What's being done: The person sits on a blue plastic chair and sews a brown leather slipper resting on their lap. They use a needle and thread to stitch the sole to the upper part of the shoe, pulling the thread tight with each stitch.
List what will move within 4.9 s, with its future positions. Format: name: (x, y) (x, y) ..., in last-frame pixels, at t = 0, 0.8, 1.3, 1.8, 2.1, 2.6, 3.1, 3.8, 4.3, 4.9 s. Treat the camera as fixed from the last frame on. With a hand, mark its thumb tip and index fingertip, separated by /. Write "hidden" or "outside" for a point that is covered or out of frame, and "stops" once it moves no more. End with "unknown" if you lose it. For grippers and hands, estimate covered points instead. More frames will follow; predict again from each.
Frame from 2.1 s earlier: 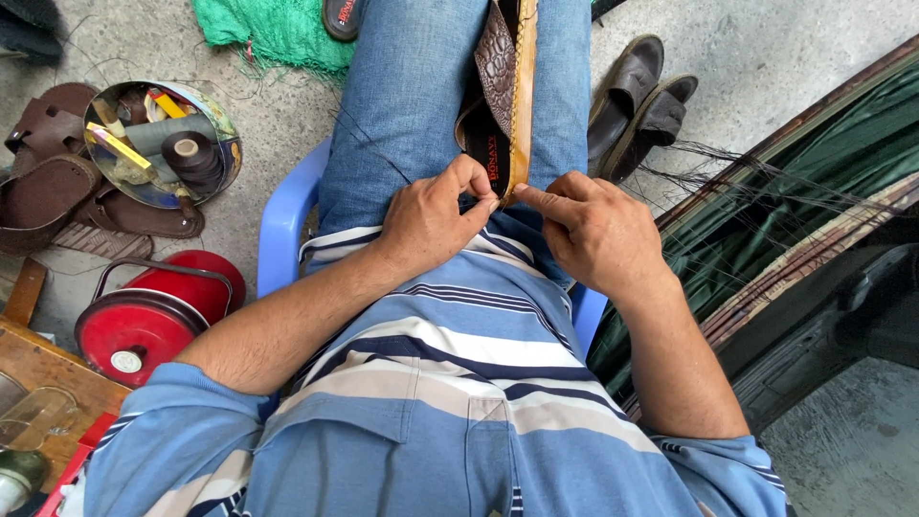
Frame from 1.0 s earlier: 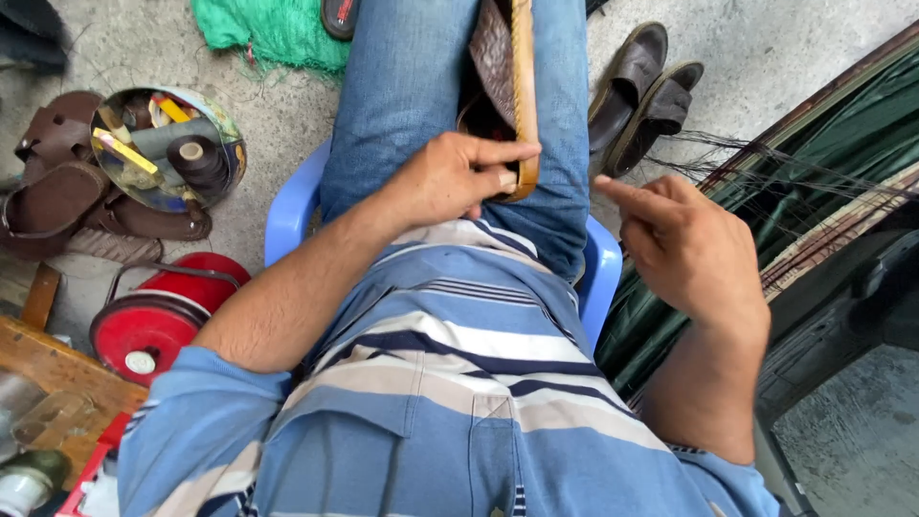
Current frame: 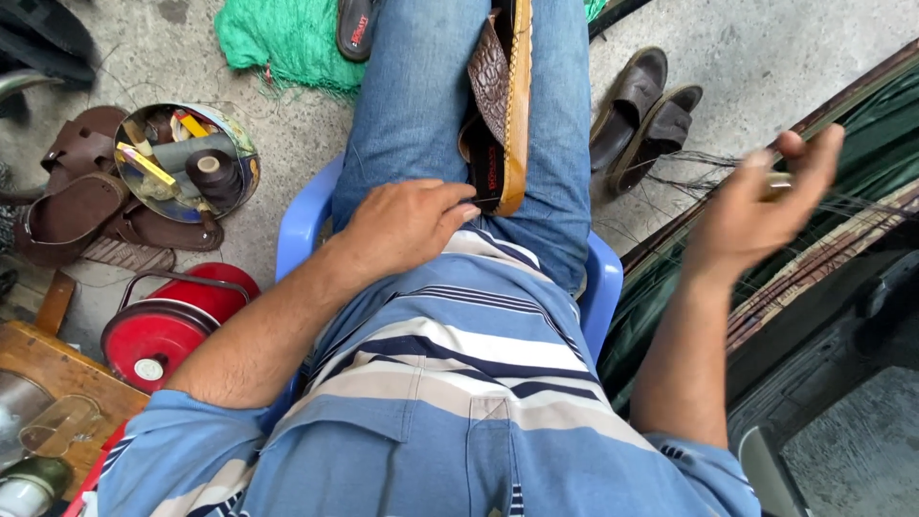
brown leather slipper with tan sole: (501, 101) (511, 103) (502, 108) (506, 103) (507, 98) (516, 113) (518, 113) (514, 102) (511, 103) (520, 107)
stitching awl with brass handle: (773, 184) (570, 210) (534, 197) (530, 203) (529, 206) (526, 211) (529, 212) (563, 232) (600, 192) (563, 217)
black sewing thread: (617, 187) (482, 193) (410, 196) (384, 162) (385, 164) (476, 216) (498, 207) (499, 207) (499, 208) (468, 198)
left hand: (472, 210)/(479, 194) (487, 198)/(508, 180) (243, 101)/(211, 83) (503, 211)/(504, 204) (510, 207)/(512, 204) (456, 223)/(449, 223) (496, 196)/(506, 179) (495, 220)/(529, 175) (484, 194)/(491, 188) (483, 213)/(495, 238)
right hand: (764, 147)/(838, 126) (539, 209)/(542, 206) (551, 218)/(529, 193) (551, 215)/(525, 196) (552, 216)/(528, 195) (539, 232)/(523, 215) (532, 226)/(526, 209) (539, 237)/(535, 237) (560, 187)/(564, 199) (532, 211)/(531, 205)

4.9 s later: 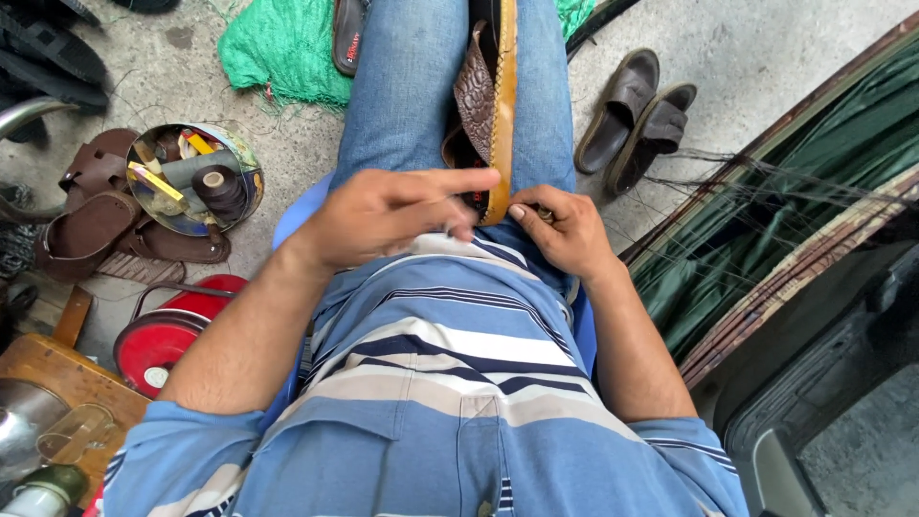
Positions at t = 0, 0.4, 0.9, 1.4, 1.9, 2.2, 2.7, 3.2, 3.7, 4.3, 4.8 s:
stitching awl with brass handle: (543, 213) (546, 220) (505, 204) (505, 205) (505, 206) hidden hidden hidden (502, 207) (559, 214) (606, 162)
black sewing thread: (446, 198) (424, 192) (394, 184) (363, 155) (361, 192) (357, 189) (357, 189) (356, 189) (356, 189) (424, 197) (478, 204)
left hand: (451, 209)/(465, 232) (468, 206)/(481, 180) (236, 110)/(213, 55) (495, 212)/(485, 186) (208, 153)/(224, 131) (483, 224)/(483, 198) (495, 212)/(496, 208) (479, 221)/(485, 220) (477, 222)/(493, 196) (464, 214)/(496, 176) (451, 185)/(462, 189)
right hand: (512, 208)/(511, 202) (516, 223)/(519, 219) (532, 215)/(500, 199) (530, 210)/(499, 199) (534, 210)/(502, 199) (531, 213)/(502, 198) (531, 213)/(509, 199) (523, 224)/(503, 209) (519, 223)/(502, 201) (529, 214)/(529, 219) (555, 152)/(551, 148)

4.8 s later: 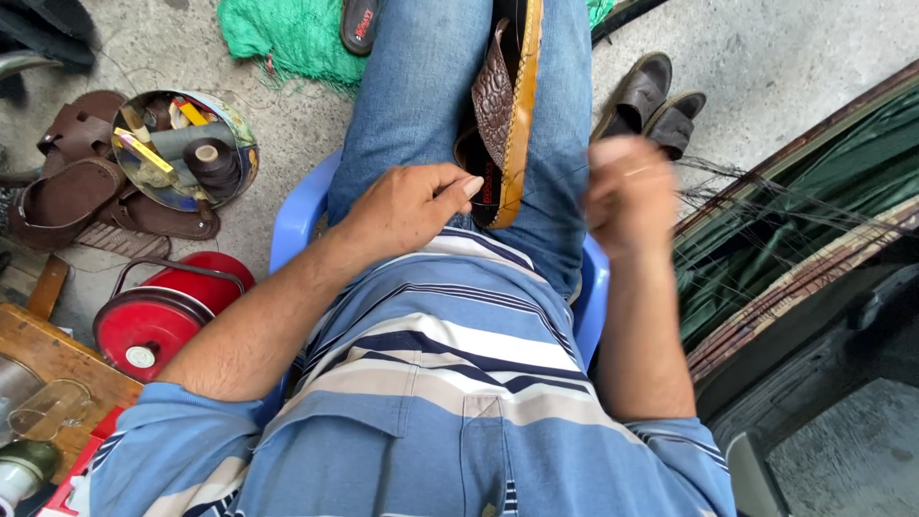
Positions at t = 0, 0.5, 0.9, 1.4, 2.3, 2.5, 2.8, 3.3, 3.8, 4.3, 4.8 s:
stitching awl with brass handle: (632, 175) (557, 211) (560, 211) (537, 195) (527, 202) (525, 203) (522, 206) (553, 209) (586, 212) (567, 216) (526, 220)
black sewing thread: (495, 207) (582, 152) (575, 147) (426, 175) (372, 165) (373, 167) (374, 170) (376, 175) (378, 180) (374, 172) (477, 212)
left hand: (471, 186)/(479, 189) (469, 243)/(483, 262) (488, 204)/(498, 186) (314, 108)/(292, 101) (505, 213)/(507, 211) (502, 212)/(502, 213) (470, 228)/(472, 229) (496, 205)/(536, 175) (492, 210)/(526, 180) (494, 216)/(526, 178) (468, 226)/(473, 189)
right hand: (580, 159)/(576, 155) (524, 203)/(529, 200) (526, 209)/(530, 203) (560, 212)/(536, 184) (540, 216)/(522, 204) (531, 215)/(519, 202) (536, 223)/(520, 207) (536, 224)/(519, 201) (548, 206)/(548, 195) (532, 221)/(535, 217) (493, 221)/(482, 202)

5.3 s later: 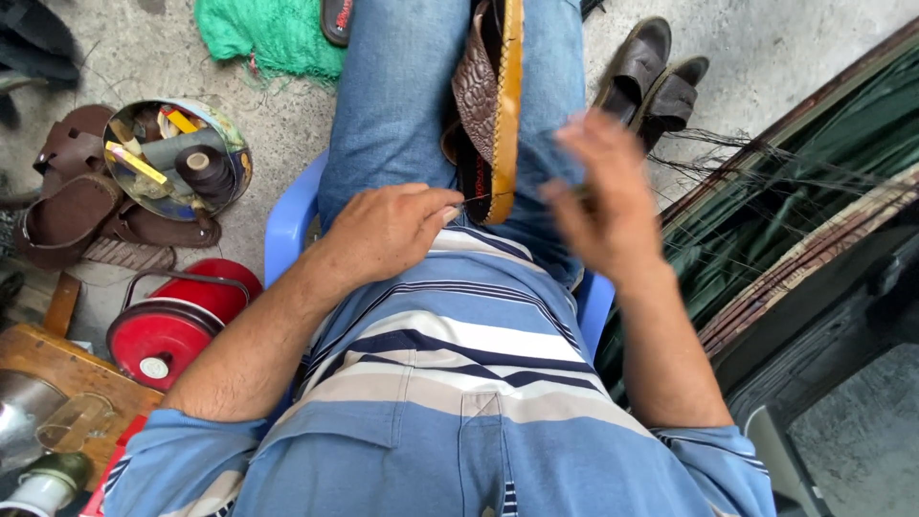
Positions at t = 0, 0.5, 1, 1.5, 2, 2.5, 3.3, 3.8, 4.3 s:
stitching awl with brass handle: (579, 192) (561, 196) (532, 170) (507, 188) (516, 186) (524, 184) (565, 186) (501, 200) (557, 183)
black sewing thread: (491, 197) (450, 187) (407, 176) (362, 165) (361, 172) hidden hidden (468, 197) (484, 191)
left hand: (448, 213)/(461, 202) (480, 207)/(488, 177) (466, 209)/(472, 209) (480, 214)/(484, 187) (495, 200)/(501, 198) (496, 205)/(509, 194) (484, 201)/(514, 156) (463, 203)/(453, 178) (448, 203)/(455, 202)
right hand: (545, 183)/(557, 133) (524, 198)/(524, 194) (535, 187)/(524, 160) (534, 198)/(509, 184) (536, 196)/(513, 186) (529, 201)/(507, 187) (528, 188)/(534, 185) (485, 204)/(476, 190) (526, 180)/(541, 126)

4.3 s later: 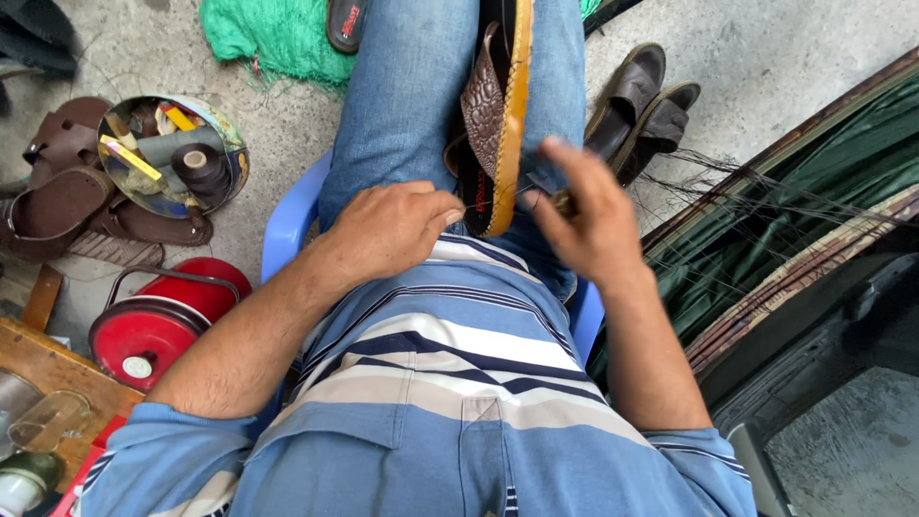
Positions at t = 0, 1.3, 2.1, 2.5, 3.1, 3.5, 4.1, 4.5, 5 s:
brown leather slipper with tan sole: (497, 115) (493, 125) (508, 116) (509, 114) (500, 115) (498, 116) (493, 119) (502, 118) (446, 71)
stitching awl with brass handle: (560, 201) (509, 200) (514, 194) (516, 192) (541, 198) (557, 201) (772, 249) (604, 219) (464, 169)
black sewing thread: (488, 205) (399, 182) (380, 183) (481, 208) (510, 193) (528, 184) (593, 225) hidden hidden
left hand: (452, 216)/(458, 215) (306, 141)/(323, 105) (499, 212)/(503, 207) (459, 211)/(455, 211) (484, 195)/(511, 177) (478, 188)/(511, 157) (333, 138)/(325, 116) (509, 257)/(486, 177) (431, 216)/(413, 152)
right hand: (530, 197)/(546, 146) (537, 214)/(507, 196) (539, 211)/(522, 197) (534, 207)/(522, 194) (527, 216)/(511, 195) (567, 223)/(549, 178) (836, 219)/(880, 182) (612, 209)/(614, 174) (481, 182)/(467, 163)

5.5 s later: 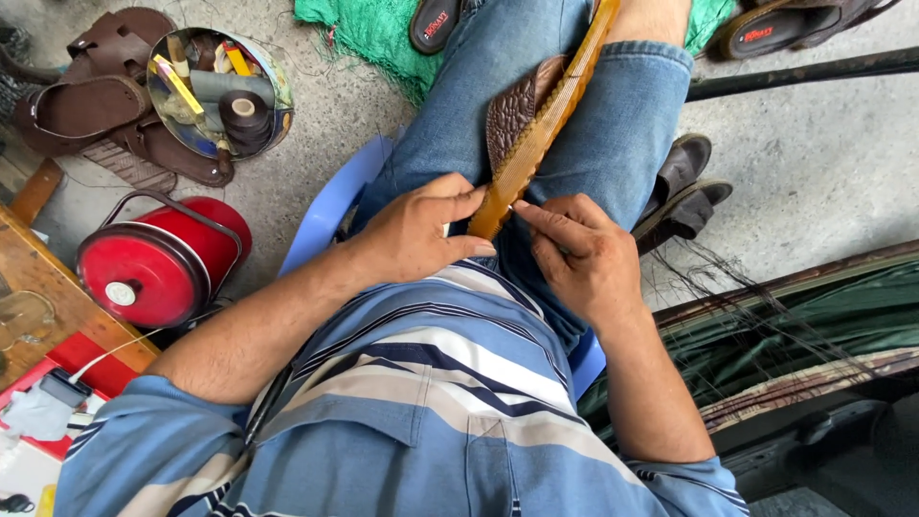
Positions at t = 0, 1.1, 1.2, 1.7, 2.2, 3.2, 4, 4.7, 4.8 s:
brown leather slipper with tan sole: (543, 124) (543, 120) (543, 122) (541, 135) (540, 141) (540, 159) (537, 151) (535, 141) (532, 139)
stitching awl with brass handle: (517, 210) (538, 215) (537, 217) (515, 219) (513, 215) hidden (544, 237) (870, 431) hidden
black sewing thread: hidden hidden hidden (466, 223) (484, 199) hidden (540, 227) (613, 254) (612, 247)
left hand: (490, 248)/(496, 197) (486, 246)/(496, 188) (489, 248)/(497, 191) (422, 252)/(431, 245) (475, 199)/(475, 177) (474, 230)/(541, 227) (506, 252)/(545, 215) (495, 253)/(524, 204) (501, 254)/(533, 207)
right hand: (530, 228)/(519, 212) (513, 207)/(529, 200) (509, 213)/(527, 201) (515, 231)/(513, 209) (507, 230)/(513, 206) (532, 260)/(523, 240) (547, 271)/(563, 222) (895, 415)/(899, 422) (903, 405)/(904, 379)

